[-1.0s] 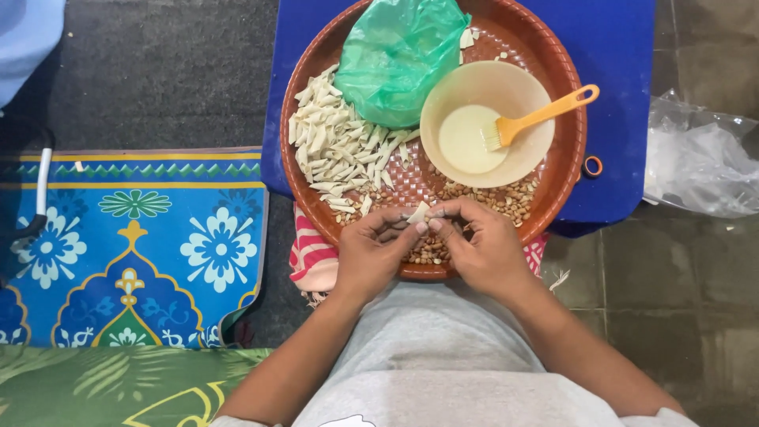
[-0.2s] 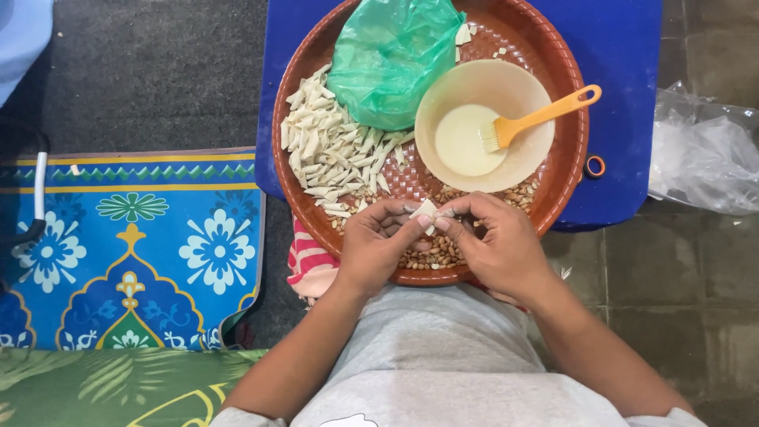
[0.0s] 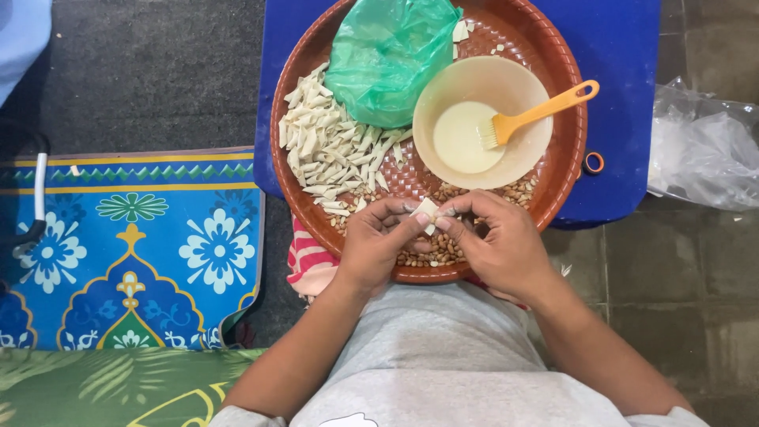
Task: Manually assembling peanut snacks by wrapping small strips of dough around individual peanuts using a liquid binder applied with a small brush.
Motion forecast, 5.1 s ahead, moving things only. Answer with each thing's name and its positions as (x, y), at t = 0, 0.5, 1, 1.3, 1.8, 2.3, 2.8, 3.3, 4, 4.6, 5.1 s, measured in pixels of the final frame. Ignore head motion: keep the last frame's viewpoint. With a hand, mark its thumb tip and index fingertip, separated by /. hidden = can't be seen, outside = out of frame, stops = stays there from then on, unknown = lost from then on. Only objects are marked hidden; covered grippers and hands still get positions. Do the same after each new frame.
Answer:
small pale dough square: (426, 213) (430, 214) (443, 218) (444, 219) (443, 222) (435, 157) (452, 137) (470, 124) (468, 117) stops
small orange pastry brush: (535, 114) (535, 114) (535, 114) (535, 114) (535, 114) (535, 114) (540, 127) (548, 134) (542, 139) (532, 144) (548, 143)
left hand: (425, 218)/(419, 211) (427, 218)/(422, 210) (441, 228)/(440, 216) (438, 224)/(438, 217) (443, 231)/(438, 210) (433, 163)/(418, 133) (445, 144)/(437, 111) (454, 133)/(443, 89) (457, 126)/(442, 95) (466, 127)/(451, 93) (461, 119)/(439, 87)
right hand: (440, 223)/(442, 217) (442, 225)/(441, 215) (453, 224)/(453, 216) (452, 228)/(452, 197) (452, 234)/(449, 198) (548, 107)/(581, 87) (554, 125)/(549, 118) (570, 142)/(567, 134) (566, 150)/(564, 142) (547, 157)/(546, 148) (575, 155)/(570, 146)

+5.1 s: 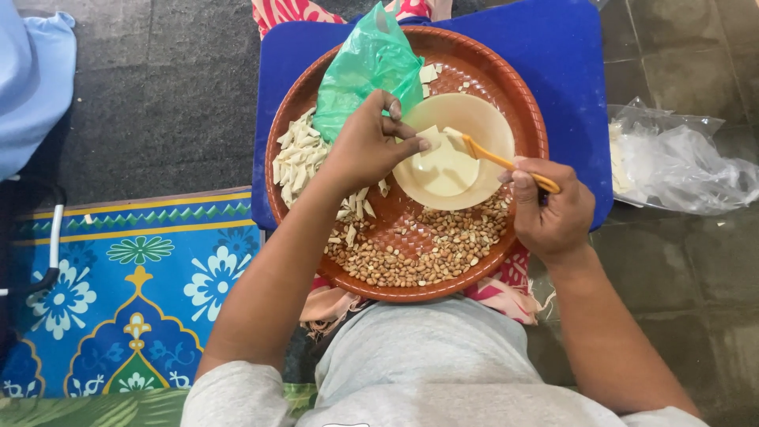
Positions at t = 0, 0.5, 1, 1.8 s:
right hand: (522, 167)/(517, 160) (521, 160)/(519, 151) (504, 171)/(504, 164) (509, 158)/(506, 152)

